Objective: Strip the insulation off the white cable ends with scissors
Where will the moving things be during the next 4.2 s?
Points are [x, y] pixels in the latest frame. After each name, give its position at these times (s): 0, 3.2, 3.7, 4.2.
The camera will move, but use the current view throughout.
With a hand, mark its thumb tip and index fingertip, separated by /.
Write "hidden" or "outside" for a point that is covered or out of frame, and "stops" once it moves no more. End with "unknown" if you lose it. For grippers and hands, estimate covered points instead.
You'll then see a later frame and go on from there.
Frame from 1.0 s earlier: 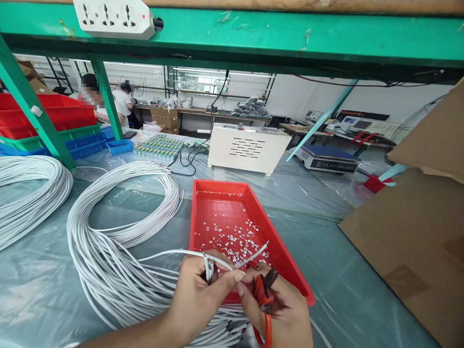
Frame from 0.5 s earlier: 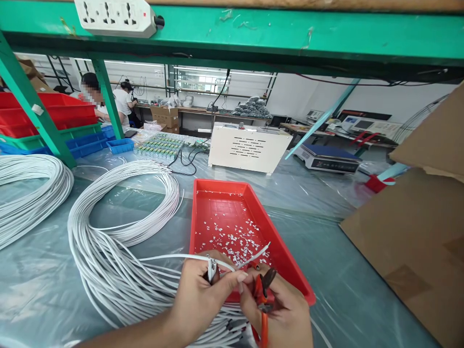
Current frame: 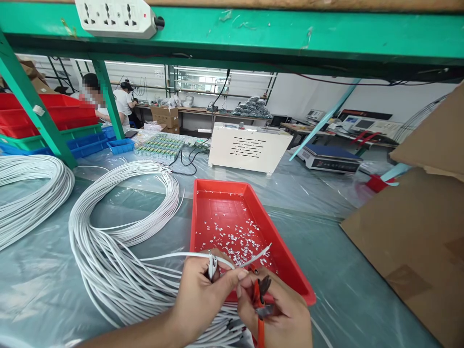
orange-handled scissors: [260, 305] [247, 302] hidden hidden
white cable ends: [213, 261] [209, 239] stops
left hand: [244, 268]/[240, 284] [230, 249]/[220, 263] [232, 250]/[220, 261] [233, 251]/[219, 260]
right hand: [242, 283]/[242, 292] [231, 307]/[249, 328] unknown

